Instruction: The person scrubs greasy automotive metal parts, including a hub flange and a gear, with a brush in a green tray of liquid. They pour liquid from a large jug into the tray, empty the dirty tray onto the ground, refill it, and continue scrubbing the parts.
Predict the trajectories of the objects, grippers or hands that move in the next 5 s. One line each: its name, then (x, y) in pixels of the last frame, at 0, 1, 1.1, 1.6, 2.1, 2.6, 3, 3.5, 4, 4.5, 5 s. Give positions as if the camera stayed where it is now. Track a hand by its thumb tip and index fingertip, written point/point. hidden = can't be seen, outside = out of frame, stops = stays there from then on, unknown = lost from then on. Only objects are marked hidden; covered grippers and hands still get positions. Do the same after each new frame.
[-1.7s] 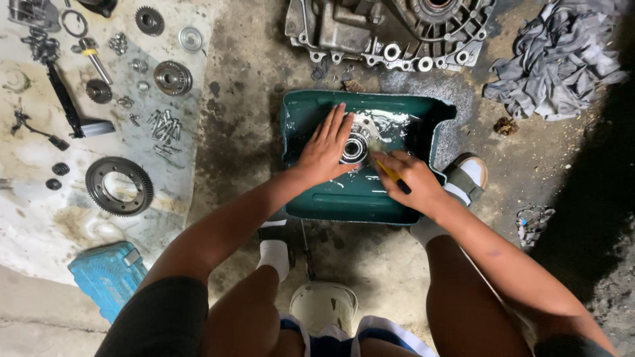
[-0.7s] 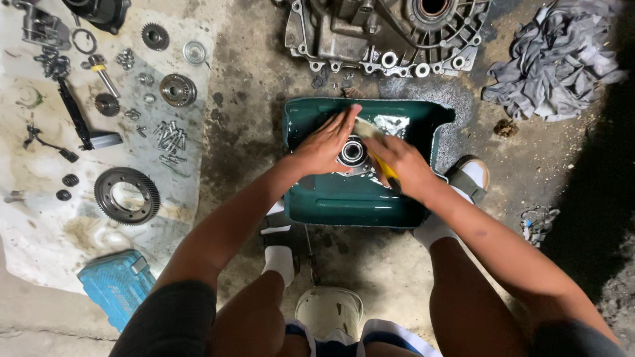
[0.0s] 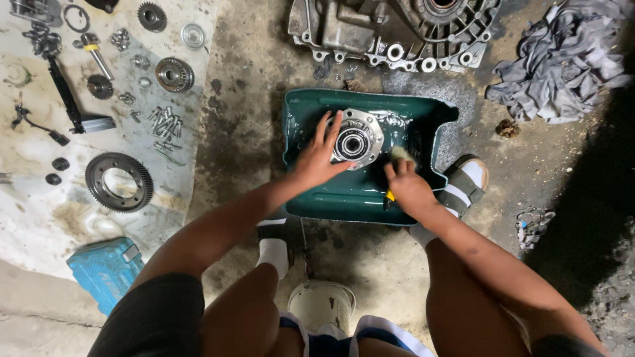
yellow-handled brush: (395, 177) (368, 127) (376, 132) (400, 150) (402, 170) (385, 174) (367, 126) (402, 147) (406, 165) (388, 155) (376, 142)
left hand: (354, 165)/(338, 110) (364, 159)/(353, 100) (363, 161)/(353, 99) (360, 165)/(340, 114) (353, 168)/(355, 106) (361, 162)/(349, 111) (361, 161)/(344, 107) (359, 171)/(333, 116) (360, 168)/(343, 114) (360, 165)/(347, 114) (354, 165)/(354, 110)
right hand: (398, 185)/(392, 161) (370, 138)/(362, 115) (372, 142)/(364, 120) (400, 164)/(395, 141) (396, 173)/(390, 158) (385, 177)/(376, 155) (366, 139)/(358, 116) (402, 169)/(398, 139) (397, 169)/(393, 153) (384, 162)/(373, 140) (374, 147)/(366, 126)

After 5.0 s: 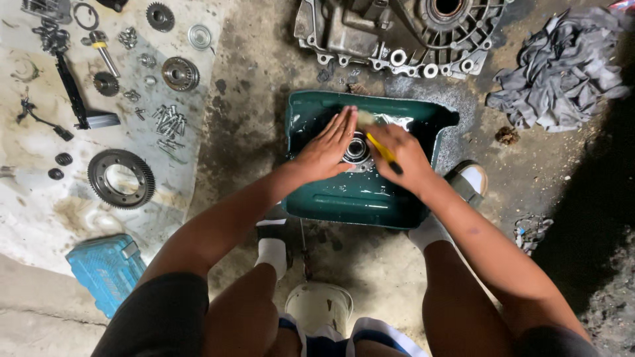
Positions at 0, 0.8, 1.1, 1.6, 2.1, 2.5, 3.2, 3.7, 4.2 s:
yellow-handled brush: (377, 145) (403, 176) (367, 134) (386, 146) (390, 183) (390, 174) (366, 144) (360, 140) (406, 158)
left hand: (355, 167)/(357, 113) (360, 169)/(350, 119) (356, 166)/(345, 119) (358, 164)/(349, 115) (356, 166)/(347, 115) (351, 170)/(337, 122) (340, 160)/(337, 116) (348, 165)/(339, 119) (344, 154)/(329, 128)
right hand: (375, 150)/(368, 129) (402, 189)/(396, 175) (367, 145)/(358, 122) (381, 155)/(373, 135) (395, 188)/(386, 173) (391, 182)/(390, 160) (372, 158)/(359, 132) (372, 155)/(355, 129) (402, 169)/(401, 152)

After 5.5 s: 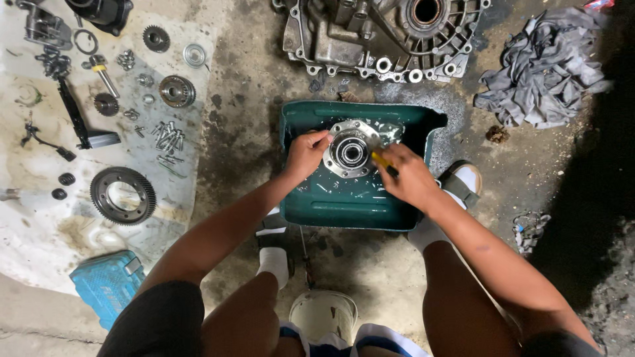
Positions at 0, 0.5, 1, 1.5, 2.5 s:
yellow-handled brush: (380, 159) (383, 178) (380, 178) (365, 143) (375, 197)
left hand: (330, 138)/(329, 132) (334, 134)/(332, 128) (355, 172)/(358, 138) (341, 177)/(335, 135) (346, 174)/(346, 133)
right hand: (382, 170)/(374, 152) (387, 187)/(385, 173) (386, 183)/(382, 161) (366, 152)/(356, 133) (376, 204)/(366, 191)

